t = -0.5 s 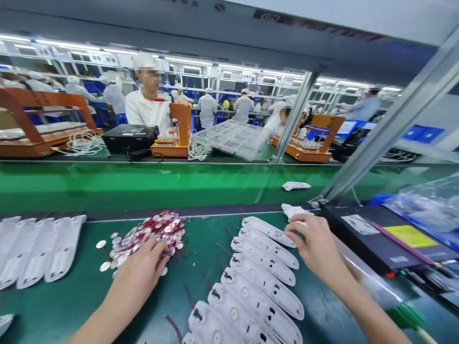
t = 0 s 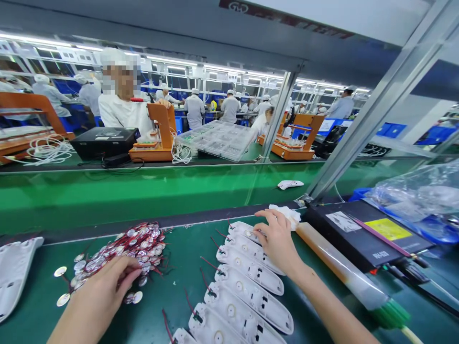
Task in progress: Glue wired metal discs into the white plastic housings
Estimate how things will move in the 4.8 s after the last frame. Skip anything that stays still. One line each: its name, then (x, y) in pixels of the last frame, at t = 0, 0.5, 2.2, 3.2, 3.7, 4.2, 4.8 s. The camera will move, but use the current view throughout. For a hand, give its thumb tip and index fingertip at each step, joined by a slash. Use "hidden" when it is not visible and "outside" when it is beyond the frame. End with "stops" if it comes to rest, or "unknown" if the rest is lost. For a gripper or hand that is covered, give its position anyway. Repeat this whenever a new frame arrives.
wired metal disc: hidden hidden (230, 299) (245, 248) hidden hidden hidden
left hand: (138, 269)/(137, 271) (113, 275)/(122, 274) (141, 293)/(150, 295) (97, 286)/(104, 270) (168, 330)/(169, 336) (154, 322)/(157, 311) (105, 289)/(112, 284)
right hand: (256, 227)/(254, 234) (254, 228)/(250, 233) (240, 295)/(237, 297) (252, 242)/(250, 249) (220, 319)/(211, 273) unknown

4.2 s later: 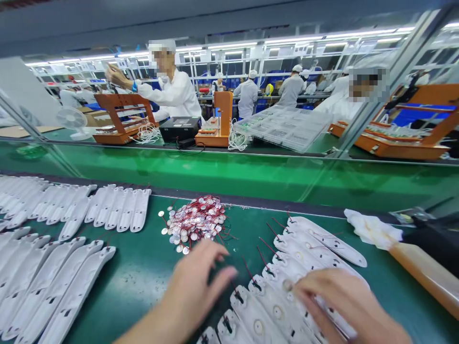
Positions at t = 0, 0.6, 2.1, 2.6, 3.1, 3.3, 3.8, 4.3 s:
wired metal disc: hidden hidden (255, 322) (309, 281) (299, 278) (300, 277) (297, 280) (297, 280)
wired metal disc: hidden hidden hidden hidden hidden (166, 231) (255, 331) (291, 292)
left hand: (224, 269)/(225, 263) (189, 233)/(189, 232) (227, 292)/(234, 291) (183, 246)/(181, 240) (170, 236)/(170, 237) (160, 232)/(161, 230) (245, 309)/(245, 311) (193, 251)/(198, 252)

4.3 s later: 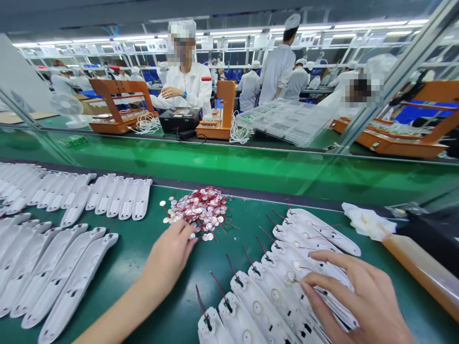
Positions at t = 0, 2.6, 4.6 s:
left hand: (196, 238)/(200, 239) (182, 234)/(186, 237) (207, 239)/(210, 244)

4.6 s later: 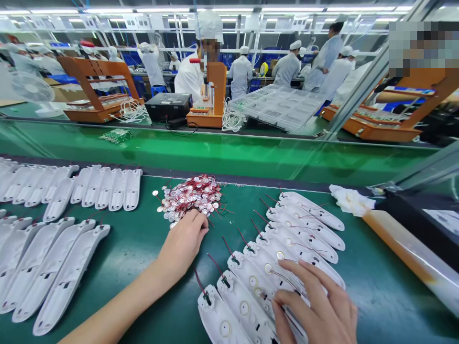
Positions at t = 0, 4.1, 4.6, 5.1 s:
left hand: (203, 225)/(206, 229) (208, 343)/(230, 304) (213, 338)/(228, 306) (218, 320)/(251, 288)

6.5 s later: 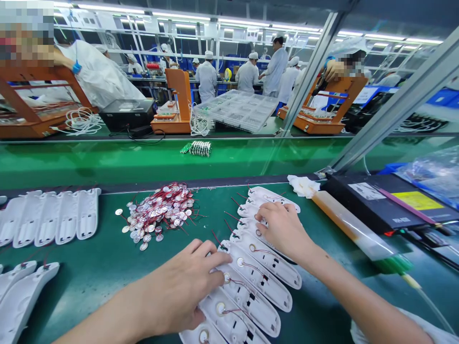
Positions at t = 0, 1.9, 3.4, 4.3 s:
left hand: (202, 305)/(218, 292) (181, 219)/(190, 207) (191, 195)/(195, 198) (195, 204)/(198, 205)

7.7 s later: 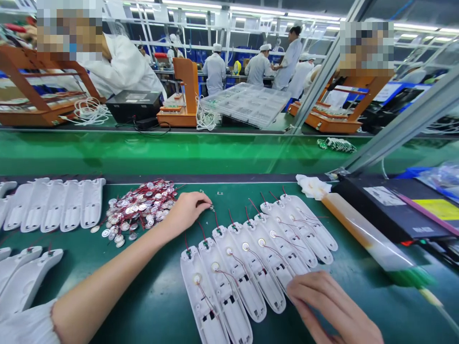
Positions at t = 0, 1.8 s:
left hand: (210, 204)/(212, 208) (206, 213)/(208, 210)

